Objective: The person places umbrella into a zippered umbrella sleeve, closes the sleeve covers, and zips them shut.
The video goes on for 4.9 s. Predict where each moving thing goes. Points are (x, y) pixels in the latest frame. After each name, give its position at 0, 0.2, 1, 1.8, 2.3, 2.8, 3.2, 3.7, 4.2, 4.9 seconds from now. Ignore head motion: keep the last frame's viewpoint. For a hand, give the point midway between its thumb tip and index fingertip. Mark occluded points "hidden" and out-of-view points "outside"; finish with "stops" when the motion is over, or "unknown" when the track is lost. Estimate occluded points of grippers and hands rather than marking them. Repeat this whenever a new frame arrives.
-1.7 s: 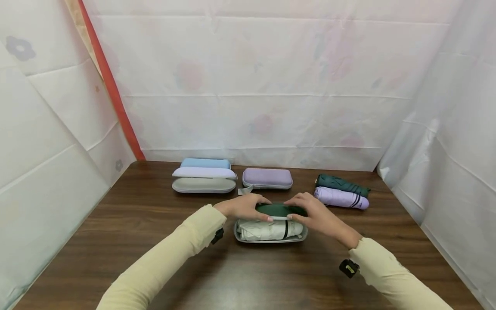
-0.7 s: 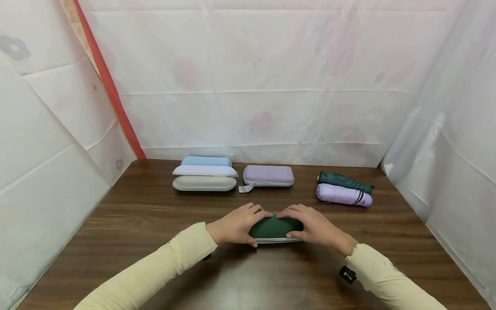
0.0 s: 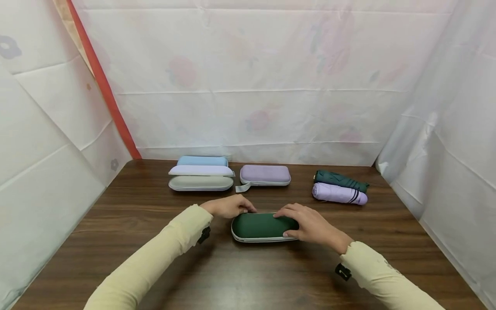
dark green zippered case: (267, 227) (267, 227) (267, 226) (266, 226) (267, 225) (268, 228) (267, 228) (267, 231) (267, 234) (264, 237)
left hand: (246, 212) (243, 213) (238, 213) (225, 214) (220, 224) (223, 226) (225, 228) (236, 233) stops

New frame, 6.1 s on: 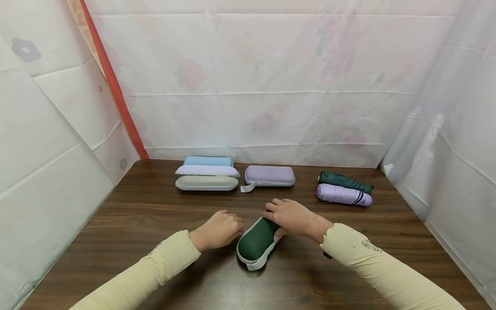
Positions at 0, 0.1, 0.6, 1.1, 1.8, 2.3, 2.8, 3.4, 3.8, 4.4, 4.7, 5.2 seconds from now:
dark green zippered case: (261, 236) (262, 235) (263, 235) (263, 234) (265, 232) (267, 230) (268, 229) (270, 228) (270, 228) (271, 228) (272, 228) (273, 223)
left hand: (234, 235) (233, 235) (231, 233) (229, 233) (226, 230) (224, 229) (223, 234) (228, 242) (230, 244) (231, 233) (236, 227) (237, 221)
right hand: (262, 229) (262, 229) (264, 228) (265, 228) (266, 228) (267, 227) (267, 226) (266, 226) (266, 226) (279, 226) (290, 228) (289, 223)

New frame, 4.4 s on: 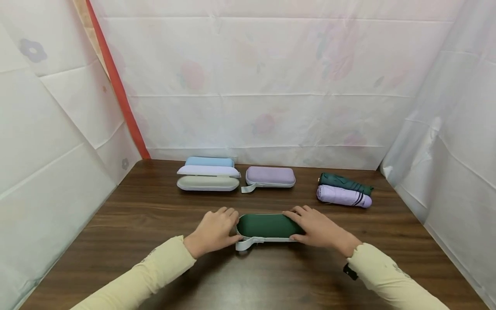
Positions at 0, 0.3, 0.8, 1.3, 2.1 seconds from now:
dark green zippered case: (271, 228) (273, 228) (273, 223) (273, 204) (274, 194)
left hand: (232, 233) (237, 227) (238, 221) (239, 202) (241, 194)
right hand: (279, 227) (290, 228) (290, 223) (288, 204) (287, 193)

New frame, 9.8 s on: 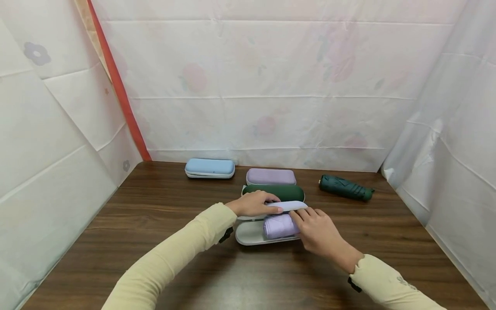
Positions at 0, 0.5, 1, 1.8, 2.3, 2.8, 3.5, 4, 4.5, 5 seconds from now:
pale lavender oval zippered case: (272, 223) (275, 224) (277, 227) (277, 228) (276, 229) (275, 232) (276, 235) stops
lavender folded umbrella: (295, 225) (284, 227) (278, 231) (276, 234) (276, 237) (276, 237) hidden hidden hidden hidden
left hand: (275, 207) (279, 208) (283, 212) (283, 213) (281, 214) (275, 226) (257, 239) (254, 226) (253, 222) (249, 223)
right hand: (288, 223) (278, 225) (271, 231) (270, 231) (290, 222) (290, 226) (290, 234) (290, 235) (289, 235) (285, 236)

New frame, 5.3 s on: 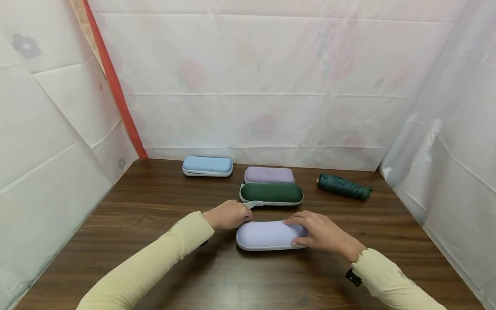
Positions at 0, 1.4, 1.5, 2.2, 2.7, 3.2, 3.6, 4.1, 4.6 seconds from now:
pale lavender oval zippered case: (274, 235) (273, 233) (272, 233) (274, 232) (275, 233) (274, 235) (273, 236) (272, 240) (269, 245)
left hand: (243, 222) (221, 233) (221, 234) (228, 241) (228, 232) (229, 233) (238, 238) stops
right hand: (282, 234) (279, 232) (279, 232) (278, 231) (270, 230) (258, 227) (258, 226) (264, 229) (260, 234)

